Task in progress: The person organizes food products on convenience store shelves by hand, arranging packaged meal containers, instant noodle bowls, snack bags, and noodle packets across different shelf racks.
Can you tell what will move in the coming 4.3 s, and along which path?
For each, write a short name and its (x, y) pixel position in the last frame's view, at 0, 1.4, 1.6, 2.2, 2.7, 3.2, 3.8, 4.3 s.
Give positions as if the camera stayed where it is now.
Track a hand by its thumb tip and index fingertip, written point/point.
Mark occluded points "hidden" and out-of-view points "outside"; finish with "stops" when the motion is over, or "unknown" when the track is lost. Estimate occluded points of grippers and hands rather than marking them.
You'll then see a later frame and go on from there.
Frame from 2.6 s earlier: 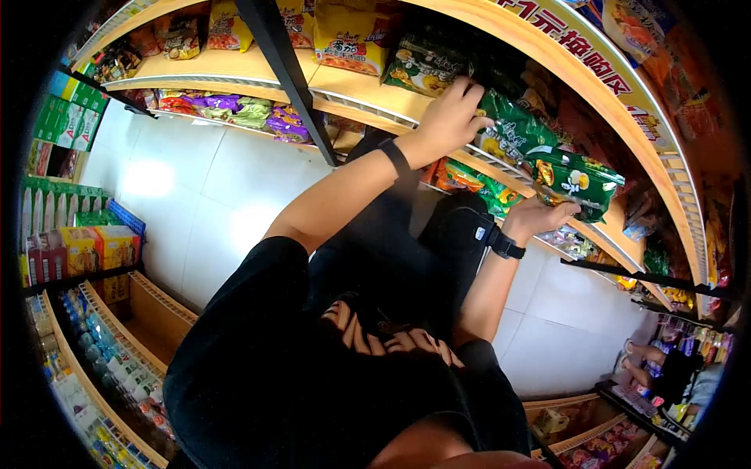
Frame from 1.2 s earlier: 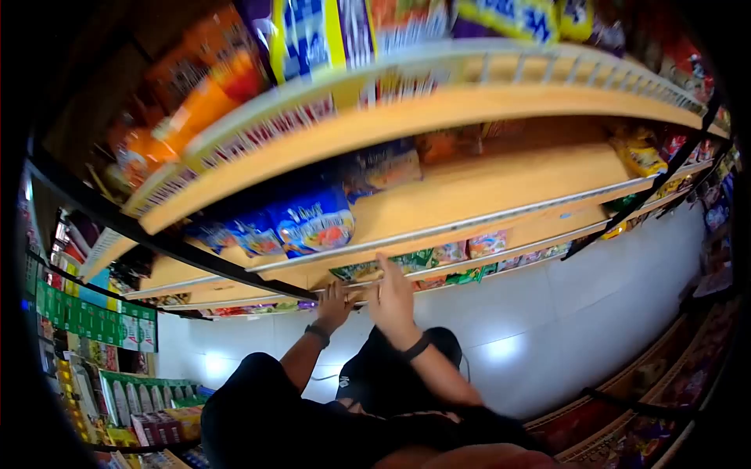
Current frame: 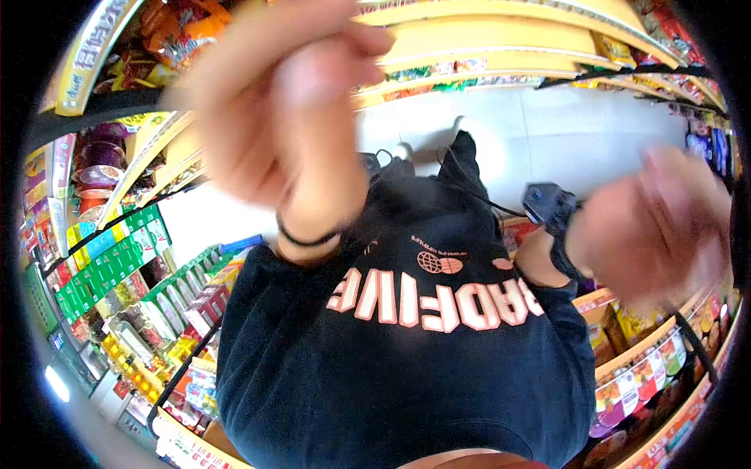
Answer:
left hand: (314, 57)/(336, 12) outside outside outside outside (294, 20)/outside outside outside
right hand: (659, 132)/(652, 119) outside outside outside outside outside outside outside

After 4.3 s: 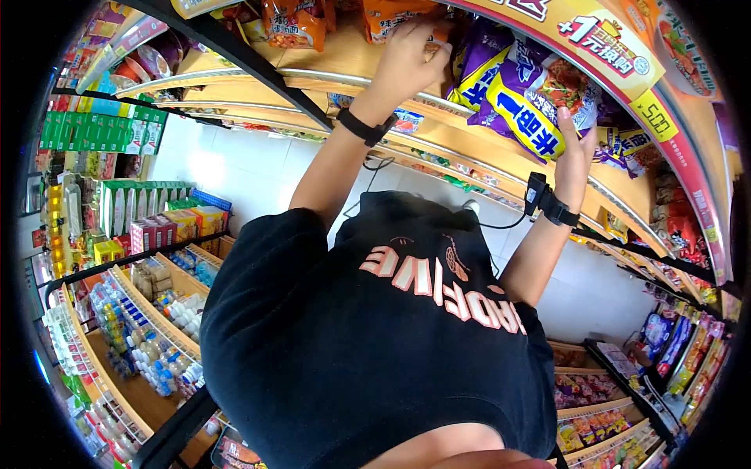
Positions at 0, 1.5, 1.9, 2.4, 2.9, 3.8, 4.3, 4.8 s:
purple and yellow noodle packet: (540, 100) (503, 76) (512, 84) stops
purple and yellow noodle packet: (608, 145) (608, 145) (608, 145) (584, 136) (600, 142) hidden hidden hidden
purple and yellow noodle packet: (636, 152) (636, 152) (636, 152) (614, 137) (657, 195) (641, 174) (620, 151) (621, 155)
left hand: (449, 46)/(449, 27) (461, 87)/(440, 39) (514, 130)/(531, 100) (556, 159)/(576, 120) (565, 133)/(575, 123) (606, 75)/(611, 52) (629, 125)/(633, 109) unknown
right hand: (563, 104)/(573, 96) (511, 81)/(532, 76) (575, 125)/(578, 109) (628, 137)/(638, 131) (662, 204)/(664, 203) (646, 190)/(653, 184) (633, 157)/(637, 156) (678, 401)/(669, 402)

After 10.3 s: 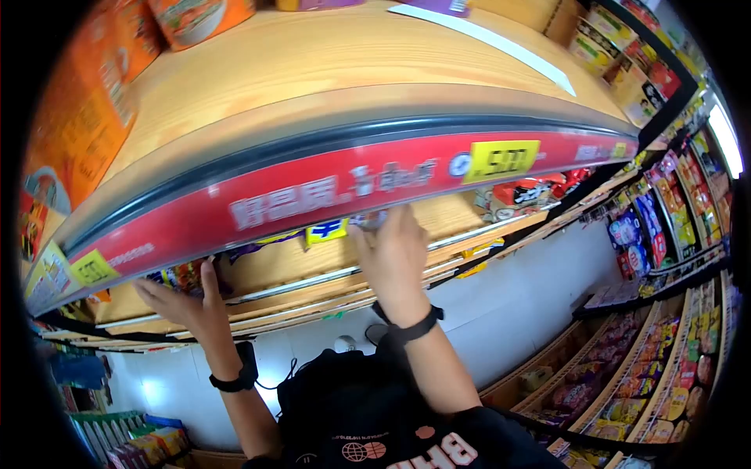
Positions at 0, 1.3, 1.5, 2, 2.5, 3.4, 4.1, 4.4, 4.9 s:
purple and yellow noodle packet: (343, 226) (365, 222) stops
red noodle packet with white lettering: (514, 197) (514, 197) (514, 197) (521, 191) (495, 193) (442, 196) stops
left hand: (203, 260)/(135, 273) (453, 186)/(428, 172) (360, 192)/(356, 180) (526, 185)/(515, 172) (502, 188)/(488, 173) (456, 254)/(453, 221) (576, 237)/(579, 226) (598, 216)/(590, 194) (606, 182)/(580, 160)
right hand: (358, 233)/(394, 192) (550, 216)/(556, 199) (544, 214)/(545, 200) (543, 215)/(541, 210) (540, 222)/(536, 219) (516, 279)/(512, 267) (581, 231)/(580, 223) (607, 199)/(606, 191) (604, 181)/(605, 168)

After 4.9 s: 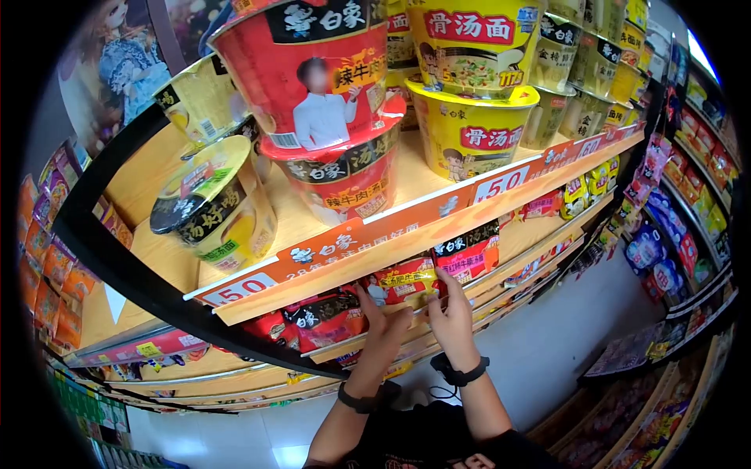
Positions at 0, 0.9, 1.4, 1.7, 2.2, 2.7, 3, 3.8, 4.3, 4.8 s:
red and yellow noodle packet: (402, 285) (409, 284) (396, 289) (392, 298) (348, 365) (197, 373) (218, 358) hidden hidden hidden
left hand: (407, 310)/(359, 285) (430, 340)/(420, 316) (435, 362)/(422, 336) (433, 370)/(421, 343) (373, 423)/(367, 413) (222, 412)/(210, 404) (229, 379)/(224, 366) (342, 384)/(342, 375) (450, 290)/(420, 260) (455, 295)/(422, 268)
right hand: (435, 295)/(440, 271) (438, 298)/(449, 268) (431, 295)/(431, 266) (423, 303)/(416, 271) (375, 368)/(368, 338) (229, 394)/(229, 377) (235, 376)/(220, 352) (375, 352)/(362, 340) (496, 264)/(511, 242) (496, 263)/(503, 243)

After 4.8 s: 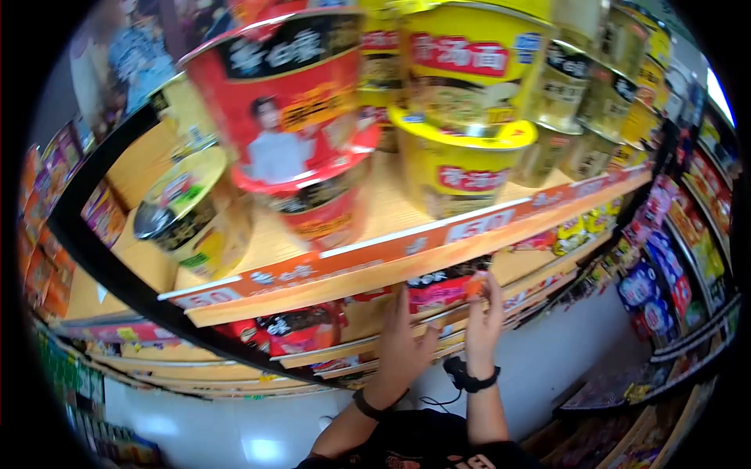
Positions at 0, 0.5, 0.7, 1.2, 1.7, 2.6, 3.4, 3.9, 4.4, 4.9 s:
pink and black noodle packet: (446, 287) (298, 387) (227, 394) (175, 354) (197, 354) hidden (184, 350) stops
pink and black noodle packet: hidden hidden hidden hidden hidden (444, 274) (440, 338) (245, 412) (136, 370) (150, 349)
left hand: (430, 322)/(401, 291) (275, 415)/(235, 400) (214, 416)/(181, 404) (177, 369)/(155, 354) (194, 364)/(175, 346) (409, 328)/(392, 300) (422, 371)/(383, 341) (248, 428)/(214, 424) (139, 384)/(119, 376) (156, 348)/(144, 339)
right hand: (477, 295)/(487, 275) (337, 402)/(352, 361) (261, 422)/(268, 379) (196, 388)/(203, 355) (219, 382)/(220, 351) (436, 321)/(445, 301) (469, 350)/(476, 323) (302, 435)/(285, 402) (167, 392)/(158, 363) (162, 381)/(155, 345)

